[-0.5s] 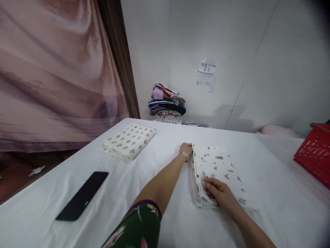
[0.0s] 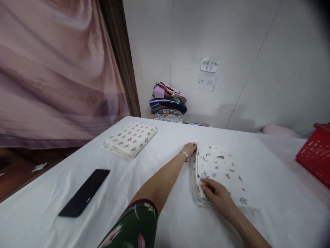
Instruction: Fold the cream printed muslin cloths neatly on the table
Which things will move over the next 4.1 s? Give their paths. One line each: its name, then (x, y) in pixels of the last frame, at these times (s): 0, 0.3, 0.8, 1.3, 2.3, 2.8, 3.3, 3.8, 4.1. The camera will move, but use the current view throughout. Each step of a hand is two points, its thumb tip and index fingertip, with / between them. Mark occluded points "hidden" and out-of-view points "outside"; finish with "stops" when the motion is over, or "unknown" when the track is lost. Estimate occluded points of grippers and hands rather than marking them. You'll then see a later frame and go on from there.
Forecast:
right hand: (203, 186)/(201, 182) (203, 186)/(201, 183) (205, 186)/(201, 185) (229, 150)/(231, 152) (216, 168)/(217, 161) (216, 167)/(216, 161) (216, 168)/(216, 161) (204, 193)/(202, 176) (204, 197)/(201, 183)

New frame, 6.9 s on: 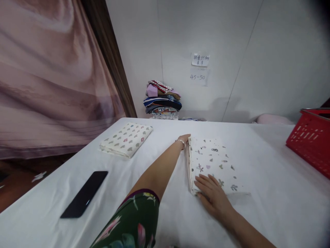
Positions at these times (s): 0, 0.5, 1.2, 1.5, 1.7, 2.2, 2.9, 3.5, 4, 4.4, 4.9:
right hand: (201, 194)/(193, 183) (202, 193)/(194, 184) (202, 194)/(193, 182) (201, 195)/(193, 181) (201, 194)/(193, 181) (202, 192)/(194, 183) (202, 192)/(195, 185) (202, 193)/(195, 184) (202, 193)/(196, 185) (196, 171)/(198, 172) (197, 166)/(197, 168)

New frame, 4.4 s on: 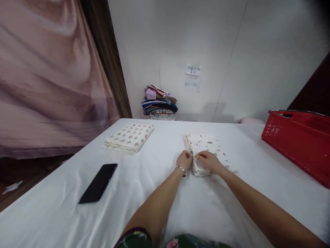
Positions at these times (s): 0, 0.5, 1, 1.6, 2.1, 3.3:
right hand: (198, 156)/(198, 158) (197, 154)/(197, 156) (195, 155)/(193, 155) (203, 163)/(200, 167) (238, 172)/(236, 165) (235, 171)/(231, 160)

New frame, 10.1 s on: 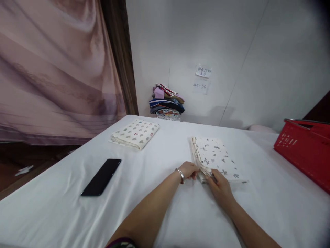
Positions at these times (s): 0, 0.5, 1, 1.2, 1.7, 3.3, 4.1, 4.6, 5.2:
cream muslin cloth with small leaf prints: (215, 158) (216, 157) (214, 157) (214, 157) (214, 157) (214, 158) (212, 157) (210, 155) (208, 157)
left hand: (199, 170)/(197, 173) (188, 145)/(188, 141) (193, 137)/(194, 136) (192, 138)/(193, 137) (192, 138)/(193, 137) (197, 140)/(191, 140) (193, 137)/(188, 135) (189, 133)/(185, 137) (193, 154)/(187, 151)
right hand: (207, 177)/(206, 175) (206, 180)/(204, 171) (206, 181)/(201, 172) (206, 180)/(201, 172) (206, 180)/(201, 172) (207, 179)/(200, 171) (207, 181)/(200, 169) (205, 182)/(198, 170) (230, 163)/(234, 160)

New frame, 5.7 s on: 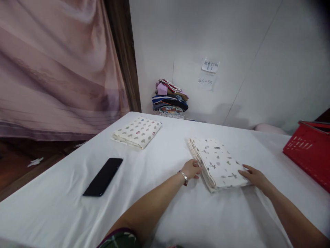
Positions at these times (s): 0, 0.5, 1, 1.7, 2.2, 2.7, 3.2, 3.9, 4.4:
left hand: (204, 168)/(199, 162) (204, 177)/(202, 176) (210, 190)/(209, 190) (210, 187)/(211, 180) (213, 185)/(212, 184) (214, 185)/(212, 184) (193, 157)/(193, 155) (189, 143)/(190, 141) (188, 141)/(189, 139)
right hand: (241, 168)/(244, 165) (224, 185)/(220, 173) (222, 183)/(216, 178) (224, 179)/(220, 177) (223, 181)/(218, 180) (221, 187)/(214, 180) (219, 189)/(214, 180) (222, 186)/(218, 176) (225, 183)/(222, 174)

